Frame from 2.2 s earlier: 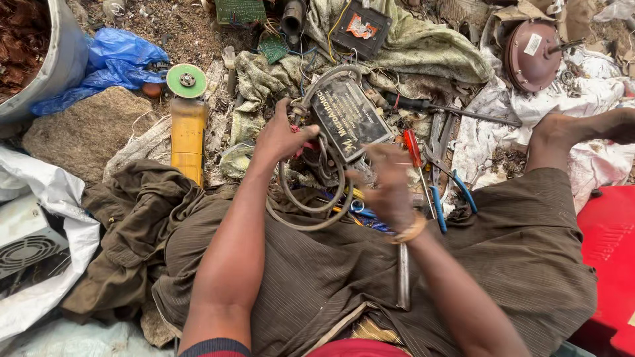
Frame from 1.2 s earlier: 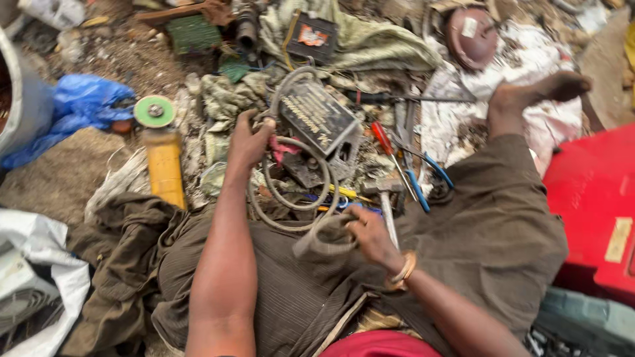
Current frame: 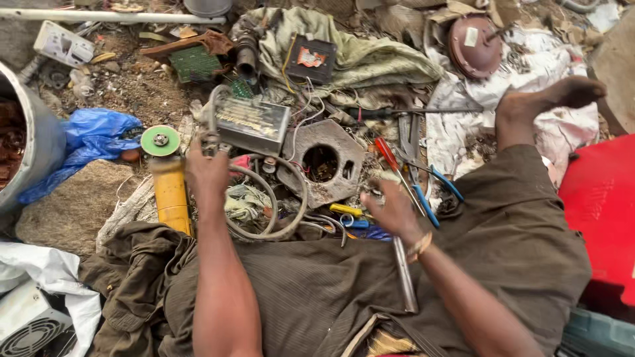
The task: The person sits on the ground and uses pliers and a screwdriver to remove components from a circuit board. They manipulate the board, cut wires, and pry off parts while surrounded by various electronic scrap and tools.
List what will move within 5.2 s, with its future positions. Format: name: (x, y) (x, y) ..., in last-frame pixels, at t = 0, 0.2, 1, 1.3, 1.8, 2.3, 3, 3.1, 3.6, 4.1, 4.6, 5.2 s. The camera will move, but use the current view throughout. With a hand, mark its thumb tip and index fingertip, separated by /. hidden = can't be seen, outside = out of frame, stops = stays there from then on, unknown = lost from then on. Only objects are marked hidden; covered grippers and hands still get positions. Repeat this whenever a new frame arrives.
grey MicroAirator box with coiled cable: (251, 125) (252, 123) (250, 126) (241, 131) (241, 131) (249, 138) (247, 141) (246, 141) (236, 143) (220, 139) (216, 170) (216, 170)
black box with orange sticker and wires: (311, 59) (311, 59) (341, 59) (343, 163) (359, 179) (380, 110) (384, 124) stops
brown panel with green circuit board: (195, 57) (195, 57) (195, 57) (195, 57) (195, 57) (195, 57) (189, 64) (190, 71) (187, 74) (188, 41) (332, 174) (320, 176)
left hand: (219, 157)/(197, 143) (222, 162)/(193, 136) (253, 132)/(218, 116) (347, 189)/(340, 147) (333, 178)/(325, 142) (236, 141)/(199, 135) (249, 150)/(215, 141) (252, 151)/(217, 141) (257, 156)/(214, 145) (251, 126)/(212, 123) (292, 155)/(315, 144) (280, 145)/(323, 144)
right hand: (362, 196)/(371, 178) (345, 116)/(362, 98) (370, 76)/(376, 69) (371, 174)/(368, 163) (362, 186)/(367, 152) (381, 96)/(395, 89) (193, 43)/(200, 45) (199, 26)/(198, 32) (201, 90)/(203, 59) (213, 29)/(223, 25) (366, 186)/(361, 176) (373, 231)/(358, 152)

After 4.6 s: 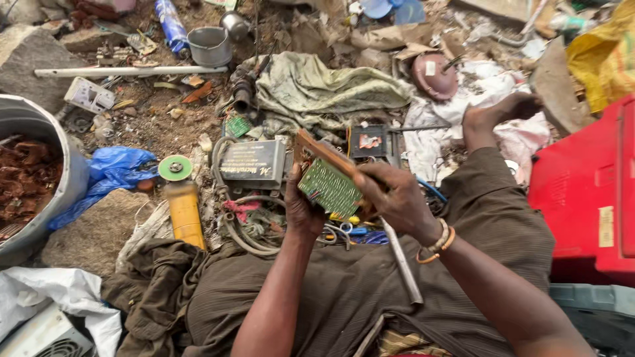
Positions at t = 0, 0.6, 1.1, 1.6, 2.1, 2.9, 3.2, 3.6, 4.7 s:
brown panel with green circuit board: (329, 178) (319, 184) (316, 197) (287, 189) (284, 189) (275, 185) (278, 187) (283, 188) (307, 188)
left hand: (293, 167)/(312, 158) (282, 160)/(318, 157) (286, 165)/(316, 158) (260, 166)/(300, 158) (261, 164)/(289, 145) (246, 167)/(291, 153) (256, 164)/(294, 154) (249, 167)/(276, 157) (277, 158)/(304, 152)
right hand: (360, 182)/(355, 177) (371, 208)/(350, 154) (352, 203)/(319, 154) (341, 228)/(313, 174) (325, 191)/(282, 145) (334, 226)/(287, 168) (317, 198)/(275, 150) (324, 190)/(285, 152) (311, 251)/(319, 159)

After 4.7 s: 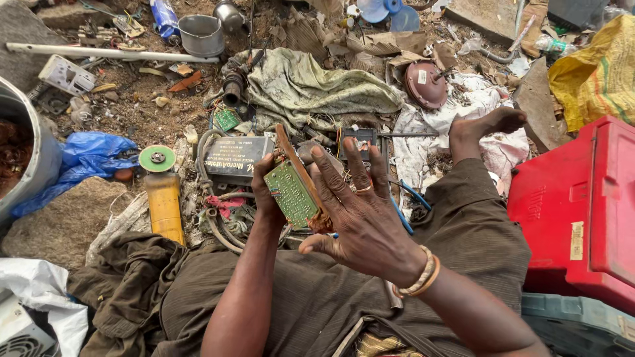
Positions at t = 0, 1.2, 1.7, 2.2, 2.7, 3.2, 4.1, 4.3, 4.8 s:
left hand: (267, 156)/(295, 151) (281, 155)/(306, 149) (276, 154)/(303, 148) (274, 152)/(302, 147) (274, 153)/(300, 147) (271, 155)/(306, 152) (270, 157)/(299, 153) (264, 158)/(287, 150) (264, 154)/(301, 149)
right hand: (298, 253)/(311, 159) (317, 217)/(336, 118) (382, 162)/(422, 61) (363, 143)/(402, 40) (421, 103)/outside (403, 120)/(449, 8) (333, 195)/(341, 96) (300, 254)/(277, 160) (333, 158)/(348, 70)

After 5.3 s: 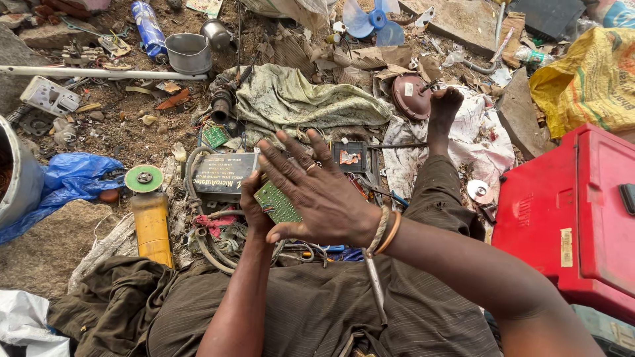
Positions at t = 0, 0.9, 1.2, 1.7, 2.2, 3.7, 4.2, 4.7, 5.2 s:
brown panel with green circuit board: (278, 202) (290, 195) (290, 195) (289, 195) (292, 196) (366, 230) (336, 218) (315, 220) (313, 220)
left hand: (251, 173)/(275, 158) (253, 174)/(274, 166) (252, 173)/(272, 167) (253, 175)/(271, 167) (257, 176)/(268, 165) (313, 195)/(304, 185) (324, 212)/(313, 184) (291, 206)/(297, 203) (309, 211)/(304, 201)
right hand: (272, 239)/(265, 152) (331, 189)/(291, 159) (322, 209)/(290, 171) (336, 200)/(295, 171) (338, 215)/(308, 175) (383, 242)/(378, 223) (351, 228)/(346, 208) (347, 213)/(354, 199) (378, 237)/(391, 191)

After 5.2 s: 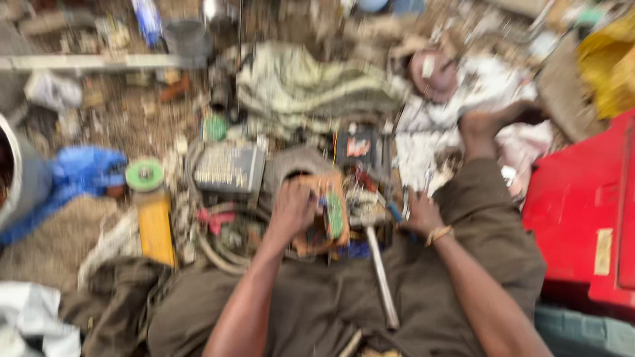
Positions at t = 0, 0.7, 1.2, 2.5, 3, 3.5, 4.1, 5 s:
blue-handled snips: (394, 208) (394, 208) (425, 192) (339, 184) (351, 188) (350, 193) (346, 177) (338, 189)
left hand: (317, 202)/(312, 191) (316, 191)/(311, 193) (312, 196)/(308, 195) (310, 195)/(310, 198) (303, 194)/(301, 192) (322, 192)/(319, 187) (323, 190)/(321, 185) (315, 186)/(316, 181)
right hand: (392, 227)/(407, 178) (389, 230)/(411, 182) (420, 213)/(407, 187) (385, 195)/(375, 164) (393, 197)/(388, 178) (401, 214)/(389, 175) (375, 185)/(378, 159) (372, 196)/(364, 169)

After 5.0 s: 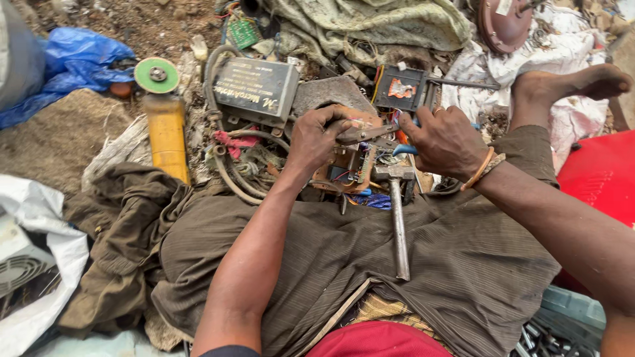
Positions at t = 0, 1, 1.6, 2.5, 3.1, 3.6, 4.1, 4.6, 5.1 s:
brown panel with green circuit board: (347, 154) (337, 141) (340, 144) (347, 146) stops
blue-handled snips: (389, 132) (460, 115) (457, 149) (370, 157) (373, 161) (450, 182) stops
left hand: (347, 125)/(348, 119) (103, 303)/(96, 298) (324, 151)/(310, 147) (330, 151)/(321, 152) (316, 134)/(310, 133) (293, 124)/(288, 128) (276, 121)/(269, 128) (282, 119)/(279, 129) (302, 115)/(288, 124)
right hand: (405, 147)/(404, 116) (442, 136)/(464, 115) (442, 170)/(465, 142) (401, 175)/(404, 144) (400, 179)/(398, 149) (462, 78)/(511, 32) (446, 119)/(468, 114) (464, 47)/(475, 25) (435, 135)/(441, 128)

